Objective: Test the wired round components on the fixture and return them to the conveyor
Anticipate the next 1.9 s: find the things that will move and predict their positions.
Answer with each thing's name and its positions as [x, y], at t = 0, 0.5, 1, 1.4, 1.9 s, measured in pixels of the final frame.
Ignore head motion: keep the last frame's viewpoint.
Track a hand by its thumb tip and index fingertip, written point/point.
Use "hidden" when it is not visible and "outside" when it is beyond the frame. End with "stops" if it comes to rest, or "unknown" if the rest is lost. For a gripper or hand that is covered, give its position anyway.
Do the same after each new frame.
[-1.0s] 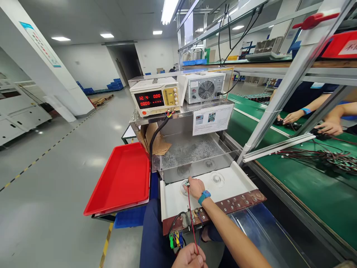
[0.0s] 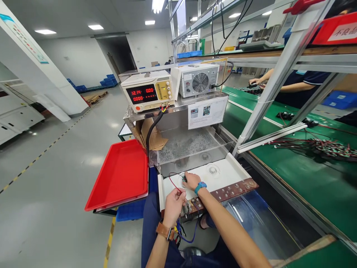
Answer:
left hand: [187, 191]/[186, 193] [196, 191]/[193, 192] [197, 192]/[196, 193] [194, 192]/[194, 194] [192, 193]/[193, 196]

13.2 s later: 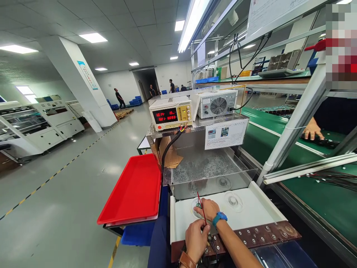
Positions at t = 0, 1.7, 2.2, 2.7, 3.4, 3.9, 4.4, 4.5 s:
round component with red-black wire: [200, 205] outside hidden hidden hidden hidden hidden hidden
round component with red-black wire: hidden hidden outside outside [197, 207] [200, 206] stops
right hand: [196, 207]/[202, 206] outside outside outside [199, 209]/[194, 203] [198, 210]/[197, 203] [195, 208]/[201, 202] [195, 208]/[201, 202]

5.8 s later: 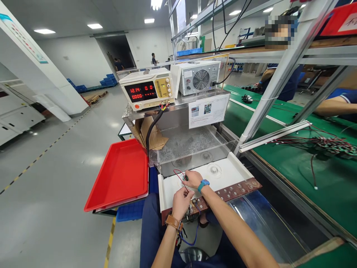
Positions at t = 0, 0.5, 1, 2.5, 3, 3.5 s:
round component with red-black wire: [186, 178] [186, 178] [187, 179] outside [350, 160] [350, 160]
right hand: [183, 182]/[186, 176] [183, 183]/[186, 176] [184, 183]/[186, 176] outside outside outside/[352, 204]

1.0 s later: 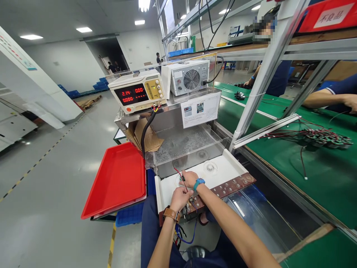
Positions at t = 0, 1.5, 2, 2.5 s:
round component with red-black wire: [183, 179] outside [336, 150] [336, 150]
right hand: [181, 183]/[183, 176] outside outside [341, 213]/[333, 191]

